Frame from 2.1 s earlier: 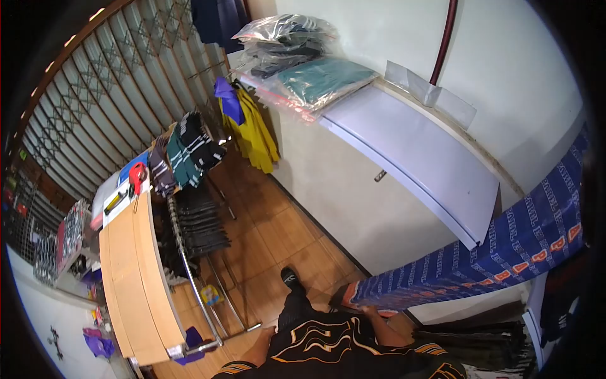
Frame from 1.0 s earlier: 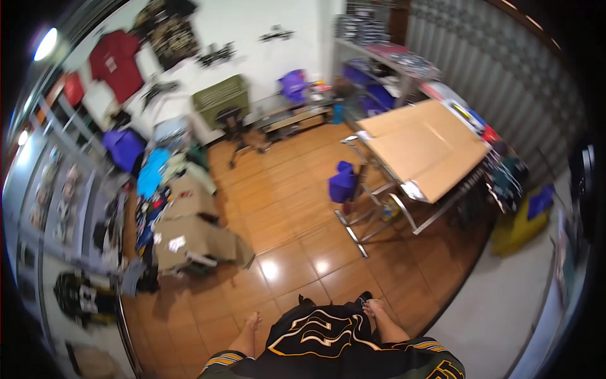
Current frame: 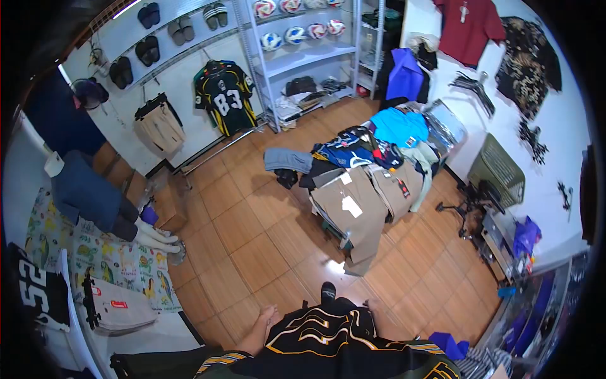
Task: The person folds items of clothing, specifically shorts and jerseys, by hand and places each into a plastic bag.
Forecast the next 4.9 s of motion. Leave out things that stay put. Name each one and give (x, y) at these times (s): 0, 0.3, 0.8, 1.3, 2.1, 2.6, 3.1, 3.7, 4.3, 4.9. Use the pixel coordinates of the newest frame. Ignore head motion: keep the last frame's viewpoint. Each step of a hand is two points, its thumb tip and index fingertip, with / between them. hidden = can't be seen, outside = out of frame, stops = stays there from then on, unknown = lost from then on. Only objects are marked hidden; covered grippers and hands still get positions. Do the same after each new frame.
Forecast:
grey-blue shorts: (287, 160) (287, 160) (287, 160) (287, 160) (288, 158) (287, 150) (286, 129) (287, 120) (278, 244) (281, 318)
left hand: (276, 306)/(276, 308) (274, 294)/(275, 294) (253, 263)/(256, 264) (254, 189)/(254, 193) (275, 176)/(271, 177) (275, 161)/(273, 166) (284, 129)/(285, 134) (287, 130)/(301, 123) (303, 245)/(321, 247) (326, 335)/(319, 352)
right hand: (365, 304)/(363, 304) (353, 257)/(350, 259) (331, 236)/(329, 237) (302, 196)/(302, 196) (286, 162)/(291, 158) (281, 163)/(288, 156) (288, 145)/(294, 140) (284, 134)/(300, 127) (290, 257)/(307, 263) (280, 358)/(293, 362)

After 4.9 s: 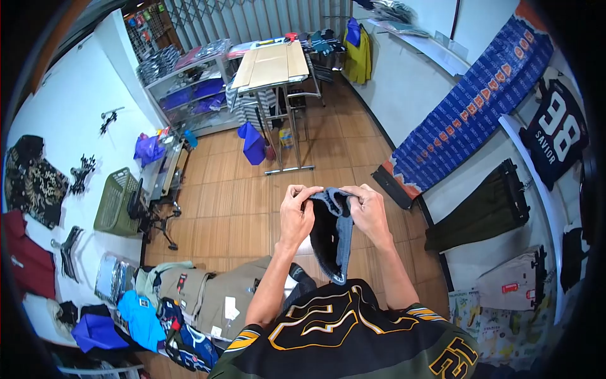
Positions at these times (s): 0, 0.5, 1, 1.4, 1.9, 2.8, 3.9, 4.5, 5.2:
grey-blue shorts: (332, 232) (274, 180) (257, 160) (256, 129) (261, 105) (239, 90) (253, 61) (260, 79) (262, 79)
left hand: (306, 200)/(317, 187) (268, 154)/(266, 148) (254, 139)/(252, 134) (254, 108)/(254, 105) (263, 91)/(264, 91) (238, 85)/(239, 83) (241, 52)/(241, 51) (245, 74)/(245, 75) (252, 72)/(255, 71)
right hand: (353, 196)/(344, 188) (294, 152)/(286, 147) (269, 134)/(262, 127) (270, 107)/(262, 102) (272, 93)/(269, 85) (247, 80)/(251, 77) (276, 43)/(281, 41) (272, 67)/(278, 64) (269, 70)/(276, 67)

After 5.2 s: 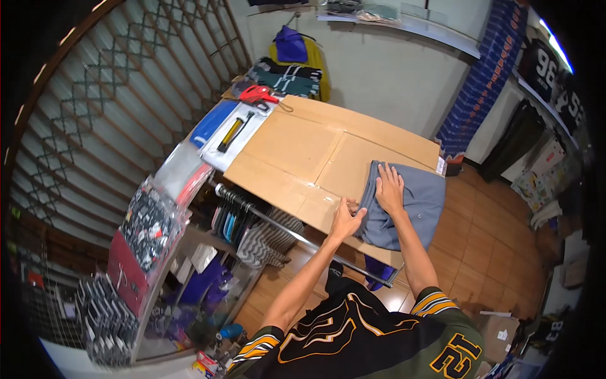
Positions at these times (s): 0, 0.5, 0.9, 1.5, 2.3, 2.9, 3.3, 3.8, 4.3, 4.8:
grey-blue shorts: (404, 206) (402, 209) (402, 207) (376, 194) (328, 173) (326, 169) (326, 169) (327, 163) (276, 166) (268, 166)
cardboard folding board: (336, 169) (336, 169) (336, 169) (336, 169) (336, 169) (336, 169) (343, 171) (363, 173) (323, 152) (323, 157)
left hand: (364, 208)/(352, 199) (377, 175)/(364, 169) (377, 175)/(367, 168) (338, 159)/(330, 154) (283, 135)/(278, 126) (281, 137)/(275, 127) (281, 137)/(276, 129) (276, 139)/(272, 132) (252, 154)/(251, 150) (248, 158)/(248, 156)

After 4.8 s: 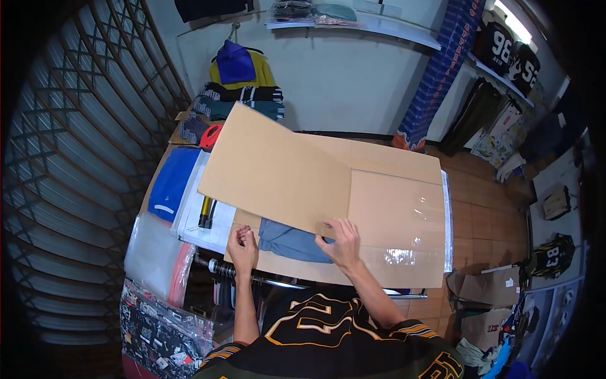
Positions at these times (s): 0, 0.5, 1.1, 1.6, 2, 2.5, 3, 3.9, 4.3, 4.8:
grey-blue shorts: (292, 243) (292, 243) (303, 211) (309, 200) (313, 199) (317, 198) (312, 198) stops
cardboard folding board: (317, 194) (354, 209) (342, 212) stops
left hand: (249, 231)/(245, 227) (271, 225)/(265, 218) (313, 233)/(287, 212) (315, 189)/(295, 173) unknown
right hand: (321, 235)/(327, 221) (360, 239)/(354, 245) (310, 195)/(310, 181) (324, 219)/(334, 201) (369, 234)/(375, 222) (387, 232)/(391, 224) (316, 203)/(322, 181) (297, 198)/(300, 180) (297, 197)/(300, 180) (304, 195)/(306, 185)

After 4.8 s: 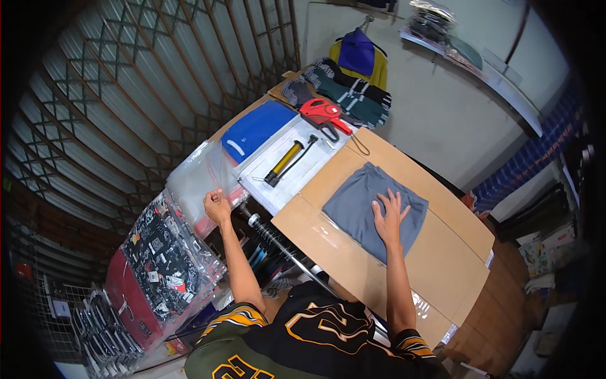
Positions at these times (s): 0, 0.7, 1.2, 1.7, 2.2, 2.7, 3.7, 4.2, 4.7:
clear plastic bag with red strip: (206, 185) (381, 228) (429, 269) (435, 275) (463, 268) (494, 297) (481, 301) (472, 299) (460, 284)
left hand: (220, 191)/(217, 193) (403, 239)/(399, 233) (447, 298)/(446, 294) (448, 308)/(444, 303) (449, 311)/(451, 306) (475, 286)/(479, 283) (491, 264)/(491, 259) (482, 256)/(481, 253) (457, 233)/(458, 230)
right hand: (375, 205)/(381, 196) (449, 282)/(448, 277) (465, 292)/(473, 283) (465, 290)/(472, 280) (479, 305)/(480, 304) (477, 333)/(476, 335) (461, 327)/(466, 328) (448, 321)/(451, 323) (420, 297)/(420, 301)

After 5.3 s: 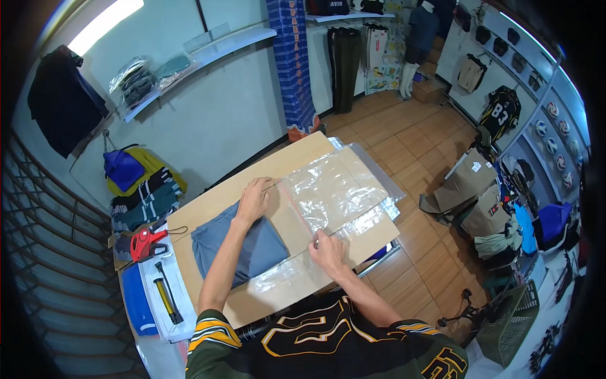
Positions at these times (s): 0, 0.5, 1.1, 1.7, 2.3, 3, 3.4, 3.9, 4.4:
grey-blue shorts: (240, 244) (237, 244) (260, 230) (266, 221) (273, 219) (283, 216) (301, 210) (319, 203) (344, 189)
left hand: (267, 193)/(269, 181) (257, 226)/(249, 205) (293, 216)/(291, 197) (294, 210)/(288, 189) unknown
right hand: (313, 242)/(318, 240) (300, 215)/(304, 212) (301, 203)/(306, 204) (311, 231)/(314, 228) (308, 232)/(311, 231) (310, 233)/(313, 232) (309, 232)/(312, 231) (344, 227)/(348, 221) (391, 201)/(393, 198)

